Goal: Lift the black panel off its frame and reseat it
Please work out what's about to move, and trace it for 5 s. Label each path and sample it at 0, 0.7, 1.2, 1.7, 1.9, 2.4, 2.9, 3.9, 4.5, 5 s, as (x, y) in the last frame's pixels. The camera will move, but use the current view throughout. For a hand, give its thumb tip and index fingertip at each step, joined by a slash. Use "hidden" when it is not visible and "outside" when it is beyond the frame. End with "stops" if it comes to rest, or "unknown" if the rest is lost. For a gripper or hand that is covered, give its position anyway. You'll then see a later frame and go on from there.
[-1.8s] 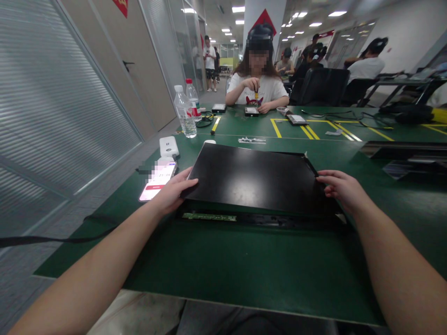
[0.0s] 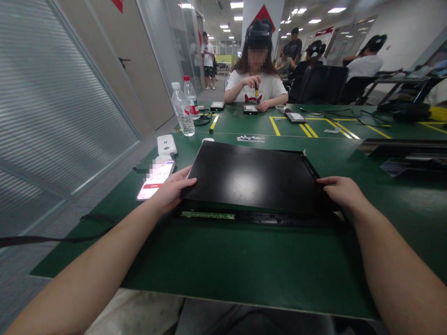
left hand: (202, 183)/(205, 165) (201, 182)/(205, 166) (202, 184)/(205, 168) (201, 181)/(204, 167) (199, 181)/(200, 167) (198, 178)/(200, 166) (200, 185)/(199, 175) (199, 187)/(199, 179) (201, 197)/(202, 178) (197, 208)/(204, 184)

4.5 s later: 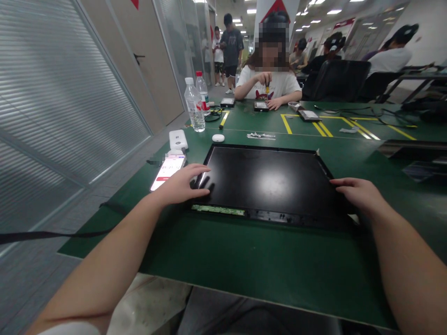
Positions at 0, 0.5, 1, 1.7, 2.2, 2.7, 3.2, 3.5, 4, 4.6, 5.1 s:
left hand: (211, 191)/(212, 174) (207, 203)/(213, 179) (206, 201)/(214, 180) (207, 182)/(206, 173) (201, 180)/(206, 175) (201, 180)/(207, 176) (202, 180)/(207, 177) (200, 179)/(201, 171) (199, 171)/(205, 166) (200, 171)/(201, 164) (200, 172)/(201, 163)

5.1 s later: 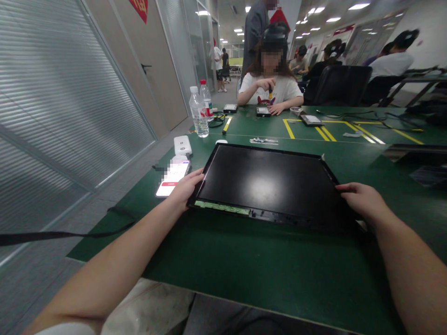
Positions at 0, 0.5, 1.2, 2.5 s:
left hand: (204, 177)/(205, 169) (207, 177)/(206, 168) (214, 176)/(210, 166) (213, 173)/(211, 166)
right hand: (342, 196)/(333, 191) (341, 196)/(334, 190) (340, 197)/(331, 190) (333, 187)/(329, 184)

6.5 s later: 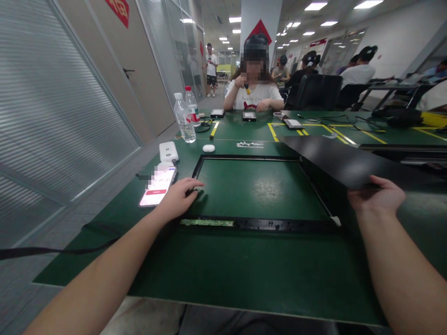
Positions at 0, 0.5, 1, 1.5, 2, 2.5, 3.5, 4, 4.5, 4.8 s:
black flat display panel: (346, 163) (291, 168) (254, 177) (235, 175) (234, 173) (239, 177) (248, 181) (250, 182) (251, 183) (251, 185)
left hand: (199, 191)/(205, 187) (183, 168)/(196, 170) (173, 171)/(184, 164) (171, 171)/(181, 157) (176, 171)/(181, 159) (182, 173)/(188, 161) (190, 178)/(195, 166) (193, 180)/(197, 169) (197, 183)/(199, 172) (198, 183)/(199, 172)
right hand: (368, 178)/(378, 175) (362, 171)/(360, 162) (324, 181)/(322, 171) (318, 176)/(313, 170) (321, 170)/(313, 170) (322, 173)/(318, 173) (318, 177)/(318, 178) unknown

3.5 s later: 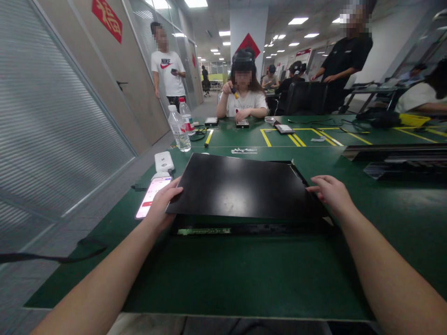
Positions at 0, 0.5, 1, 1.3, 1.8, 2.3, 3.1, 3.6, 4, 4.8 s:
left hand: (186, 188)/(191, 175) (189, 189)/(193, 178) (193, 192)/(195, 181) stops

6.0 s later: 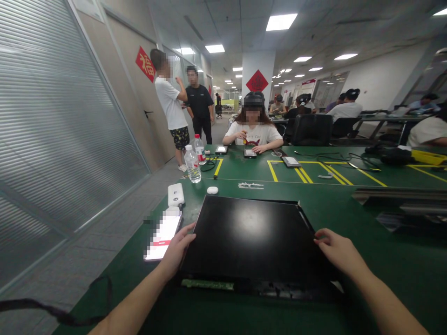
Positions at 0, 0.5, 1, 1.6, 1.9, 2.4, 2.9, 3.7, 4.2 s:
left hand: (200, 233)/(201, 224) (198, 231)/(199, 222) (201, 230)/(201, 218) (202, 236)/(203, 227) (202, 236)/(203, 227) (203, 237)/(204, 226) (202, 235)/(202, 226) (204, 236)/(204, 223) (200, 266)/(211, 241)

